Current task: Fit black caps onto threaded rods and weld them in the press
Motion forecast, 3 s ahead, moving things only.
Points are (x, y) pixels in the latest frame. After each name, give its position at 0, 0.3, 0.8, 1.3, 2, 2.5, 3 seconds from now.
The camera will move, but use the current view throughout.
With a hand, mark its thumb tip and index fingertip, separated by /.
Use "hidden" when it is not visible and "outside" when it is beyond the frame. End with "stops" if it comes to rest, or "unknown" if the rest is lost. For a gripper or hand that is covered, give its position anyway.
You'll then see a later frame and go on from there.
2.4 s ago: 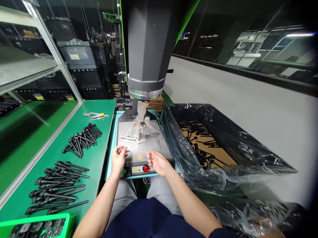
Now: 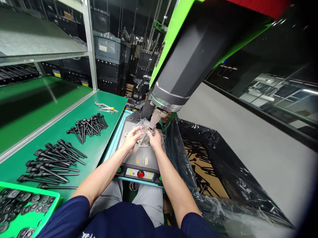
black threaded rod with cap: (151, 132) (151, 131) (145, 155) (125, 157) (101, 123) (101, 123) hidden
left hand: (142, 133)/(141, 127) (142, 133)/(141, 127) (140, 135)/(138, 128) (128, 166)/(127, 164) (93, 191)/(95, 185) unknown
right hand: (149, 131)/(151, 127) (150, 130)/(150, 128) (148, 144)/(148, 142) (127, 146)/(127, 142) (100, 126)/(102, 130) (99, 125)/(101, 125) (99, 138)/(100, 139)

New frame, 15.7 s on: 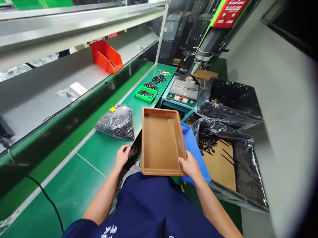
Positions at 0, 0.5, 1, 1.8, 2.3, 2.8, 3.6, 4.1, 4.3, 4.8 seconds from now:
brown plastic tray: (162, 141) (168, 95) (167, 82) (155, 72) (136, 76) (126, 88) stops
blue plastic tray: (194, 153) (188, 104) (188, 86) (169, 66) (144, 70) (133, 81) stops
green tray of black caps: (146, 95) (146, 95) (146, 95) (147, 96) (142, 110) (142, 113) (143, 106) stops
bunch of black threaded rods: (151, 86) (151, 86) (151, 86) (151, 86) (151, 86) (151, 86) (150, 90) (150, 90) (152, 89) (135, 89)
left hand: (131, 147)/(131, 146) (127, 117)/(128, 117) (147, 114)/(147, 114) (147, 98)/(145, 99) (140, 112)/(139, 112) (142, 112)/(136, 115) (149, 87)/(145, 93) unknown
right hand: (181, 157)/(182, 150) (179, 111)/(181, 110) (179, 94)/(181, 94) (166, 73)/(167, 72) (144, 76)/(143, 76) (134, 87)/(132, 87) (150, 83)/(152, 83) (151, 85)/(151, 87) (153, 84)/(153, 86) (137, 80)/(136, 82)

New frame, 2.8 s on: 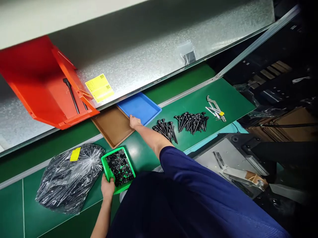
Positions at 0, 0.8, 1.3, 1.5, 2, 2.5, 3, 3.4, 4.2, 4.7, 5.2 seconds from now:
brown plastic tray: (113, 124) (113, 127) (113, 127) (113, 127) (113, 127) (113, 127) (112, 126) (116, 129) (117, 128) (121, 125) (124, 121)
blue plastic tray: (139, 107) (139, 111) (139, 111) (139, 111) (139, 111) (139, 111) (139, 111) (139, 111) (140, 110) (148, 109) (159, 113)
bunch of black threaded rods: (165, 130) (160, 133) (161, 132) (163, 134) (128, 131) (113, 126) stops
left hand: (111, 177)/(104, 173) (158, 132)/(148, 135) unknown
right hand: (132, 123)/(130, 118) (165, 125)/(172, 123) (163, 132)/(164, 131) (166, 135)/(166, 135) (128, 129)/(130, 127) (115, 122)/(114, 119) (158, 134)/(164, 128) (165, 134)/(164, 134) (150, 120)/(152, 122) (155, 125)/(157, 124) (188, 133)/(188, 134)

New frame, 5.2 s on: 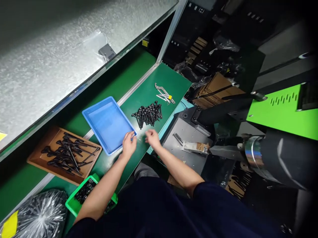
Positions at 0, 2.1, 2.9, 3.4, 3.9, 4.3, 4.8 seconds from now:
brown plastic tray: (65, 155) (65, 155) (89, 144) (117, 140) (118, 140) (122, 143) (121, 143)
blue plastic tray: (109, 124) (111, 126) (135, 115) (142, 116) stops
green tray of black caps: (89, 197) (89, 197) (89, 197) (89, 197) (99, 204) (101, 178) (103, 171)
left hand: (135, 136)/(134, 131) (94, 138)/(94, 136) (115, 150)/(118, 148) (142, 152)/(143, 148) (92, 219)/(88, 223) (94, 191)/(96, 191) (93, 190)/(91, 189)
right hand: (145, 132)/(147, 132) (125, 117)/(126, 114) (152, 121)/(153, 122) (148, 123)/(150, 117) (141, 136)/(144, 134) (144, 137)/(145, 133) (143, 138)/(144, 132)

